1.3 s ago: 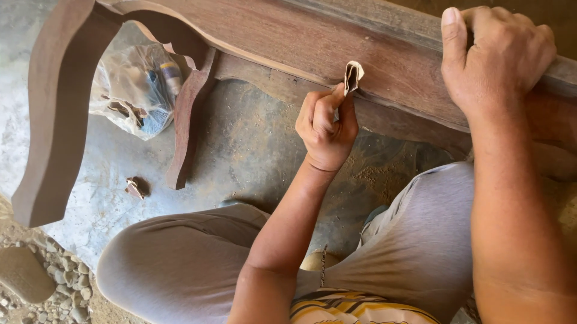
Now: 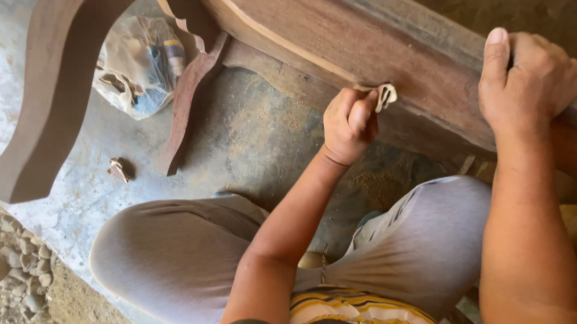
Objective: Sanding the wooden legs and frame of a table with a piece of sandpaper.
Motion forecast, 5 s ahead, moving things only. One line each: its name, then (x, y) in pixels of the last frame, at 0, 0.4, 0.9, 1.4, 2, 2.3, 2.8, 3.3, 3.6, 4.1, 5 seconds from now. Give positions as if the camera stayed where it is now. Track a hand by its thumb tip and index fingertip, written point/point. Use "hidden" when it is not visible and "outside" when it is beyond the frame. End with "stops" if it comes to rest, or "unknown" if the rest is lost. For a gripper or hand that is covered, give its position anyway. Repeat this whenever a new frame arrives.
folded piece of sandpaper: (385, 96) (403, 91) (400, 92) (398, 94) outside outside outside outside hidden hidden (439, 15)
wooden table with curved legs: (374, 63) (380, 64) (406, 66) outside outside outside outside outside outside outside outside
left hand: (372, 97)/(375, 94) (384, 99)/(385, 94) (390, 94)/(392, 85) (401, 105)/(397, 76) outside (531, 4)/outside outside outside (562, 48)/outside outside outside

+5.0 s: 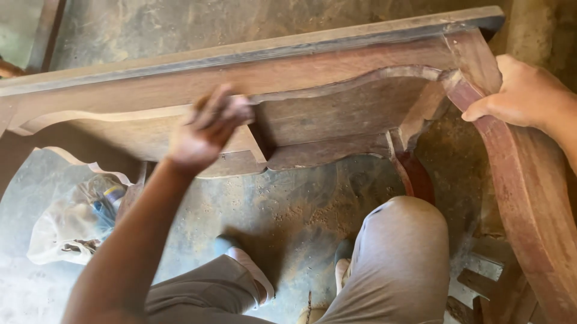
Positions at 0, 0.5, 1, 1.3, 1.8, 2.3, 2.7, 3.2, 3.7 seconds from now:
folded piece of sandpaper: (240, 109) (424, 60) (404, 67) (393, 71) (385, 87) (430, 109) (409, 96) (278, 104) (226, 123)
wooden table with curved legs: (221, 86) (225, 88) (233, 87) (238, 92) (240, 102) (249, 127) (245, 129) (250, 127) (254, 123)
left hand: (220, 99)/(241, 96) (406, 86)/(427, 71) (372, 98)/(388, 86) (382, 94)/(410, 75) (368, 104)/(391, 71) (405, 123)/(429, 93) (435, 121)/(455, 87) (274, 116)/(282, 100) (203, 141)/(225, 113)
right hand: (473, 117)/(489, 81) (479, 120)/(500, 78) (475, 128)/(491, 92) (479, 128)/(495, 93) (473, 136)/(493, 98) (473, 153)/(498, 112) (467, 152)/(490, 113) (467, 153)/(495, 110) (466, 138)/(469, 109)

